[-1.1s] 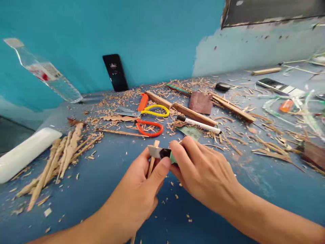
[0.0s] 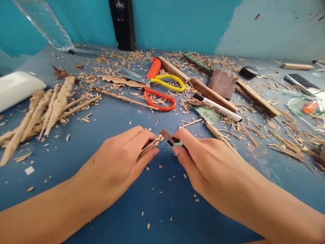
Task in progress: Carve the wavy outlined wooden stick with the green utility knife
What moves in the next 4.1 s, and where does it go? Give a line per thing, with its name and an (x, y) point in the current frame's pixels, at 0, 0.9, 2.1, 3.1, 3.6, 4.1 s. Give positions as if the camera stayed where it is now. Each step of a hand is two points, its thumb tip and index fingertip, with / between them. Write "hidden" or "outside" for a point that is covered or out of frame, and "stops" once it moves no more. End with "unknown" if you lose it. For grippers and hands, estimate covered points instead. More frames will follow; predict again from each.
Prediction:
wavy outlined wooden stick: (142, 152) (143, 157) (155, 160) (189, 152) (179, 141) (179, 131)
green and black utility knife: (180, 146) (174, 146) (255, 124) (234, 145) (212, 133) (215, 113)
left hand: (159, 147)/(157, 146) (143, 153)/(143, 159) (193, 106)/(187, 132) (260, 140)/(191, 155) (220, 120)/(180, 140) (225, 117)/(184, 134)
right hand: (177, 149)/(177, 155) (187, 164)/(174, 153) (242, 135)/(212, 118) unknown

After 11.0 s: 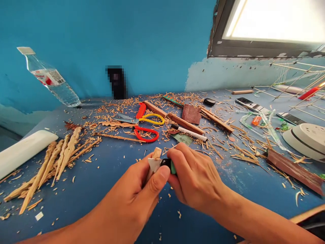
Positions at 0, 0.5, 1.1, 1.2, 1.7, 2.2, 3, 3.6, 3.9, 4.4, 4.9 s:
wavy outlined wooden stick: (148, 180) (138, 194) (140, 188) (139, 191) (154, 188) (153, 177) (133, 177) (151, 166) (141, 122) (132, 119) (131, 151)
green and black utility knife: (173, 167) (190, 154) (188, 159) (188, 161) (181, 175) (177, 168) (194, 145) (189, 154) (198, 161) (195, 174) (185, 164)
left hand: (174, 160)/(165, 179) (161, 157)/(155, 184) (166, 158)/(160, 184) (169, 161)/(161, 180) (180, 184)/(174, 168) (169, 168)/(164, 170) (158, 146)/(163, 174) (169, 165)/(165, 173) (131, 149)/(80, 119) (154, 156)/(159, 162) (164, 174)/(157, 172)
right hand: (167, 170)/(167, 161) (169, 153)/(173, 151) (169, 157)/(171, 160) (174, 161)/(177, 165) (177, 165)/(174, 172) (182, 156)/(176, 165) (173, 147)/(176, 154) (165, 164)/(173, 162) (177, 149)/(181, 152) (165, 187)/(178, 179) (163, 183)/(167, 175)

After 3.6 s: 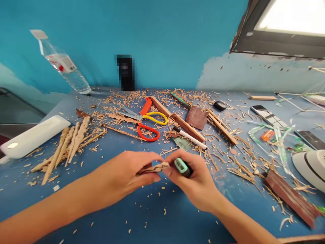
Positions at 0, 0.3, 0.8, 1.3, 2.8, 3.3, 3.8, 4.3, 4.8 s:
wavy outlined wooden stick: (145, 171) (141, 130) (130, 133) (129, 155) (137, 172) stops
green and black utility knife: (182, 167) (188, 177) (181, 191) (176, 177) (154, 179) (151, 181) (154, 181) (152, 179) (168, 181)
left hand: (162, 173)/(157, 177) (127, 159)/(81, 135) (146, 171)/(150, 175) (154, 183)/(150, 177) (141, 175)/(139, 182) (140, 177)/(139, 184) (141, 178)/(143, 183) (140, 179)/(141, 183) (140, 179)/(138, 183)
right hand: (158, 173)/(166, 171) (170, 164)/(175, 162) (152, 200)/(166, 189) (153, 190)/(158, 182) (147, 180)/(162, 179) (144, 182)/(159, 179) (146, 183)/(160, 177) (147, 179)/(162, 171) (165, 182)/(158, 187)

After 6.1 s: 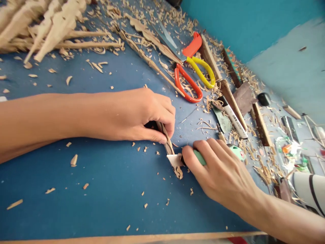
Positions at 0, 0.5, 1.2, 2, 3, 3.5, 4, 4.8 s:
wavy outlined wooden stick: (165, 133) (201, 112) hidden hidden (176, 163) (164, 162) (160, 163) (167, 160)
green and black utility knife: (203, 157) outside hidden (238, 192) (243, 175) (227, 150) (207, 155) (197, 149)
left hand: (167, 138)/(165, 142) (205, 129)/(197, 120) unknown
right hand: (192, 153)/(183, 152) (297, 156)/(291, 155) unknown

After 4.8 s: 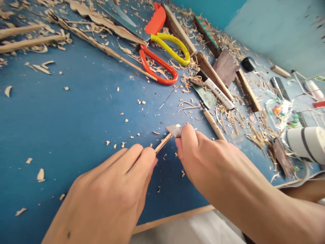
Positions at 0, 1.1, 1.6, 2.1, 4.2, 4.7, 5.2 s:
green and black utility knife: (181, 134) (228, 172) (191, 154) (192, 158) (183, 147) (182, 145) (183, 150)
left hand: (143, 175)/(158, 169) (146, 161)/(146, 174) unknown
right hand: (183, 144)/(184, 156) (205, 138)/(201, 149) (180, 154)/(177, 151) (175, 151)/(175, 162) (179, 150)/(182, 159) (178, 142)/(180, 153) (174, 145)/(180, 165)

